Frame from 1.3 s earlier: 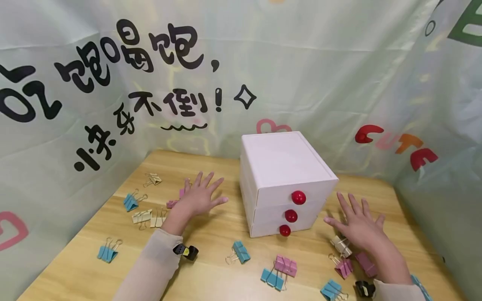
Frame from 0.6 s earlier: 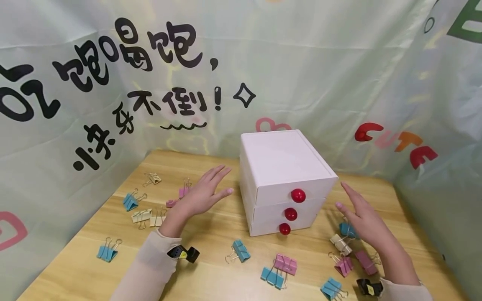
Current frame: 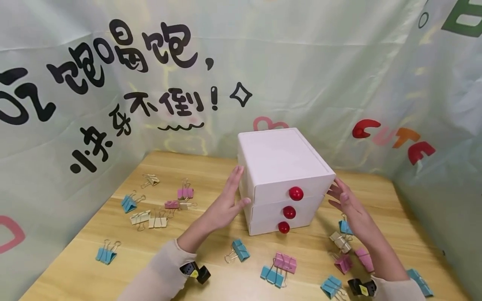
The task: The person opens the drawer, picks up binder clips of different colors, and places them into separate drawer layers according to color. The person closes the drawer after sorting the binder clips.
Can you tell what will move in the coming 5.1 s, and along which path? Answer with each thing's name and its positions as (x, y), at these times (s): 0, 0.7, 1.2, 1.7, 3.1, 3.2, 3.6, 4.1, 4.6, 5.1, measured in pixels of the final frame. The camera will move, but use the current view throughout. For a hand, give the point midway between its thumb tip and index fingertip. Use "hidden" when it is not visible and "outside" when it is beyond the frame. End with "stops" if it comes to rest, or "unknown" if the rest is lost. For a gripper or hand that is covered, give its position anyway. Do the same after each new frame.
white three-drawer cabinet with red knobs: (282, 178) (282, 178) (282, 178) (281, 178) (268, 177) (267, 176) stops
white drawer with red knob: (294, 188) (294, 188) (294, 188) (293, 189) (269, 187) (267, 186) (263, 182) stops
left hand: (250, 182) (257, 187) (270, 183) (277, 185) (254, 173) (253, 172) (250, 168) (252, 179) (267, 206) (270, 199)
right hand: (342, 184) (331, 188) (330, 173) (315, 177) (295, 179) (295, 179) (293, 176) stops

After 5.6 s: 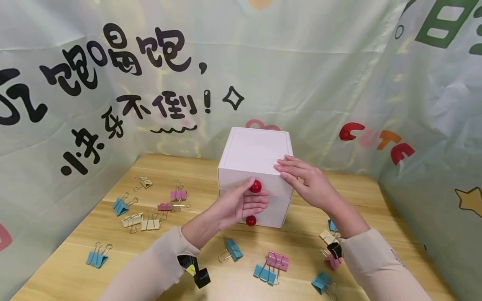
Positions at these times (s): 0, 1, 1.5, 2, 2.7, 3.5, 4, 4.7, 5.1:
left hand: (265, 186) (263, 206) (262, 207) (261, 201) (260, 207) (267, 246) (271, 263) (273, 266) (275, 269)

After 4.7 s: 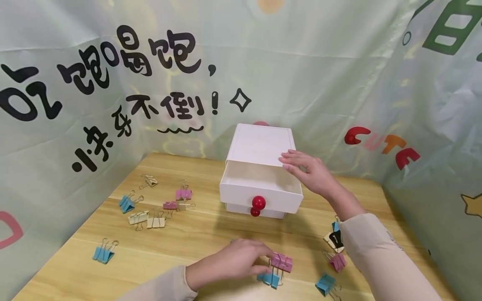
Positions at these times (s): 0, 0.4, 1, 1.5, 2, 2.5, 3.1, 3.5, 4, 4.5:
blue binder clip: (269, 279) (269, 280) (264, 285) (262, 268) (252, 255) (233, 232) (207, 216) (202, 197) (219, 172) (238, 175)
left hand: (278, 267) (280, 269) (275, 275) (270, 264) (259, 250) (238, 226) (211, 207) (204, 188) (220, 162) (242, 164)

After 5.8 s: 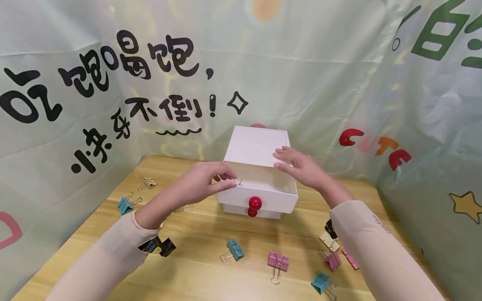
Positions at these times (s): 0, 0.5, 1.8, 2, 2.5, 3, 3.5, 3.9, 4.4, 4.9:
blue binder clip: (235, 250) (235, 250) (235, 250) (235, 250) (235, 250) (237, 250) (236, 260) (235, 258) (239, 249) (241, 233)
left hand: (239, 184) (223, 198) (225, 237) (227, 240) (233, 252) (236, 256) (238, 256) (238, 253) (241, 245) (242, 229)

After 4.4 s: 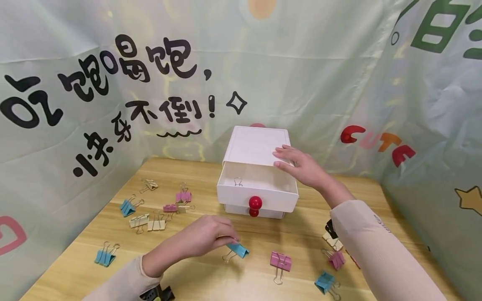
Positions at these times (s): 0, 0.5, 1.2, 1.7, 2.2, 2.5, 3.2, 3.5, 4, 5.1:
blue binder clip: (238, 249) (240, 233) (243, 206) (243, 187) (246, 174) (250, 174) (249, 185) stops
left hand: (241, 245) (242, 229) (244, 201) (245, 179) (248, 166) (254, 167) (258, 171) (253, 171) (236, 171) (211, 192)

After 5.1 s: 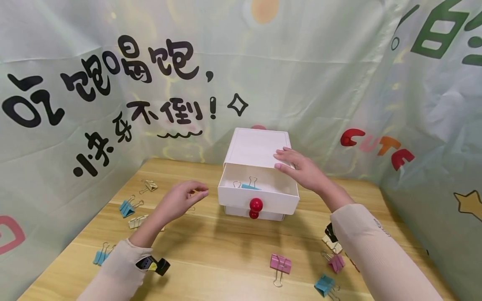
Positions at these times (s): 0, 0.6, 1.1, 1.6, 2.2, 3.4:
left hand: (212, 193) (183, 196) (162, 195) (148, 194) (138, 198) (138, 209)

